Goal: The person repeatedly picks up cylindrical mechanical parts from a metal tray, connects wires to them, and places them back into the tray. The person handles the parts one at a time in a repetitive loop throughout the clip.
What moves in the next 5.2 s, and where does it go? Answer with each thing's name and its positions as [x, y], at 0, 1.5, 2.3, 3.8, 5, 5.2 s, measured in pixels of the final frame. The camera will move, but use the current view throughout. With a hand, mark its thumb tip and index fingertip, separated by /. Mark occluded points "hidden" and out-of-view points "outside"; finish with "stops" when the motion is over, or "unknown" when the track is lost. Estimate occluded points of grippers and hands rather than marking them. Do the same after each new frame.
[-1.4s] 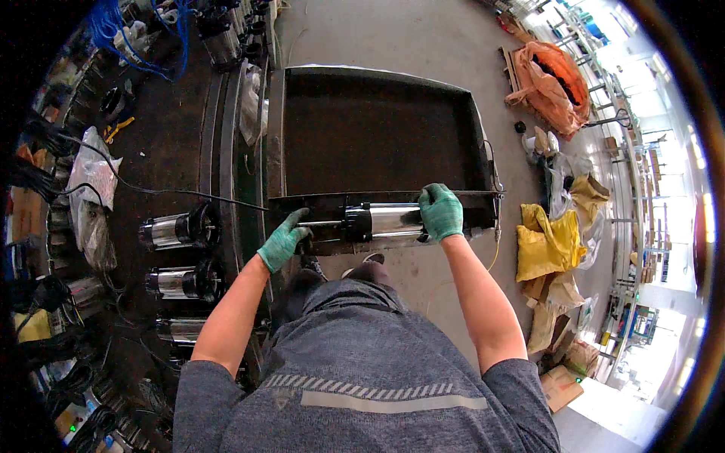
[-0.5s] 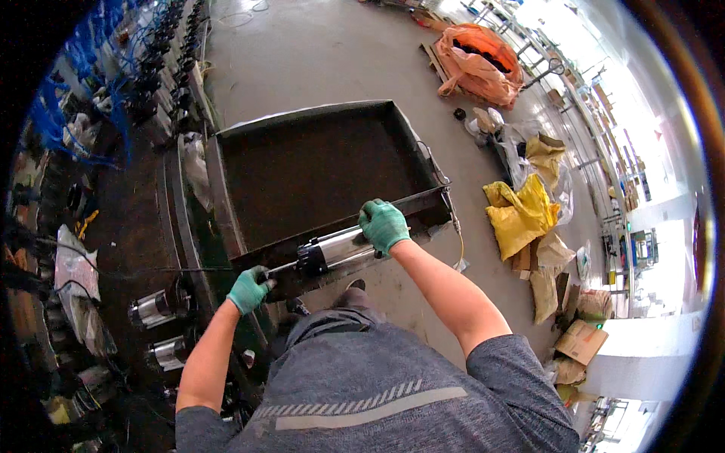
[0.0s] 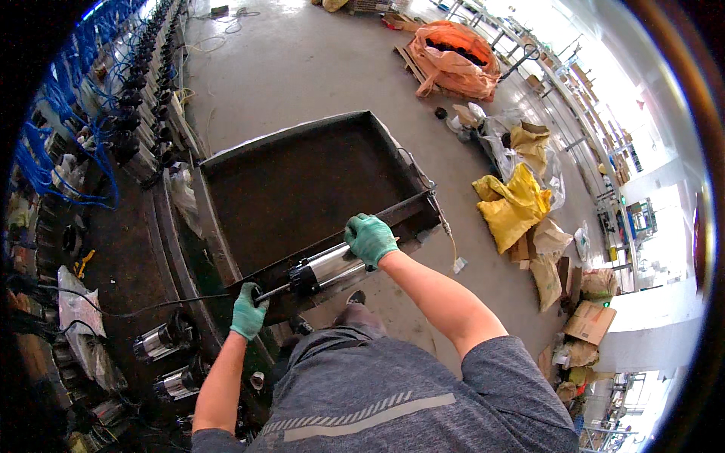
metal air nozzle with yellow hose: [443, 220] [443, 220] [443, 220] [443, 220] [312, 318] [269, 348]
left hand: [266, 297]/[261, 291] [266, 305]/[264, 305] [268, 302]/[260, 304] [248, 289]/[253, 293] [262, 275]/[274, 275] [223, 307]/[237, 312]
right hand: [349, 230]/[354, 229] [345, 236]/[349, 236] [346, 234]/[350, 232] [337, 234]/[341, 230] [345, 302]/[332, 286] [352, 249]/[348, 239]

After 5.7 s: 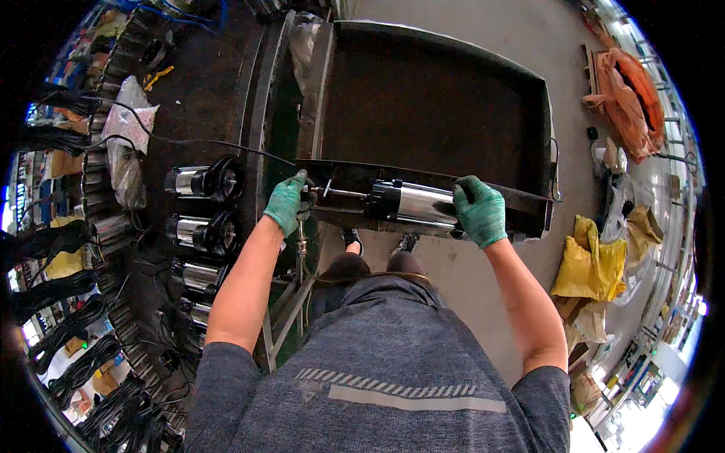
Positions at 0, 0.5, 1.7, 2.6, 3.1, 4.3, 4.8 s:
steel cylindrical pump motor with black ends: [421, 205] [422, 206] [433, 204] [433, 204] [423, 204] [432, 131] [423, 131]
metal air nozzle with yellow hose: [301, 233] [300, 237] [428, 223] [540, 224] [550, 232] hidden hidden
black power cable: [215, 143] [215, 143] [215, 143] [211, 143] [209, 143] [252, 148] [254, 152]
left hand: [302, 171]/[306, 184] [311, 172]/[312, 186] [396, 148]/[406, 154] [269, 184]/[268, 173] [272, 171]/[276, 160] [341, 146]/[341, 142] [338, 146]/[332, 147]
right hand: [457, 187]/[458, 185] [459, 188]/[460, 186] [469, 232]/[482, 210] [531, 240]/[537, 238] [460, 212]/[463, 202] [457, 130]/[461, 116] [466, 127]/[470, 116]

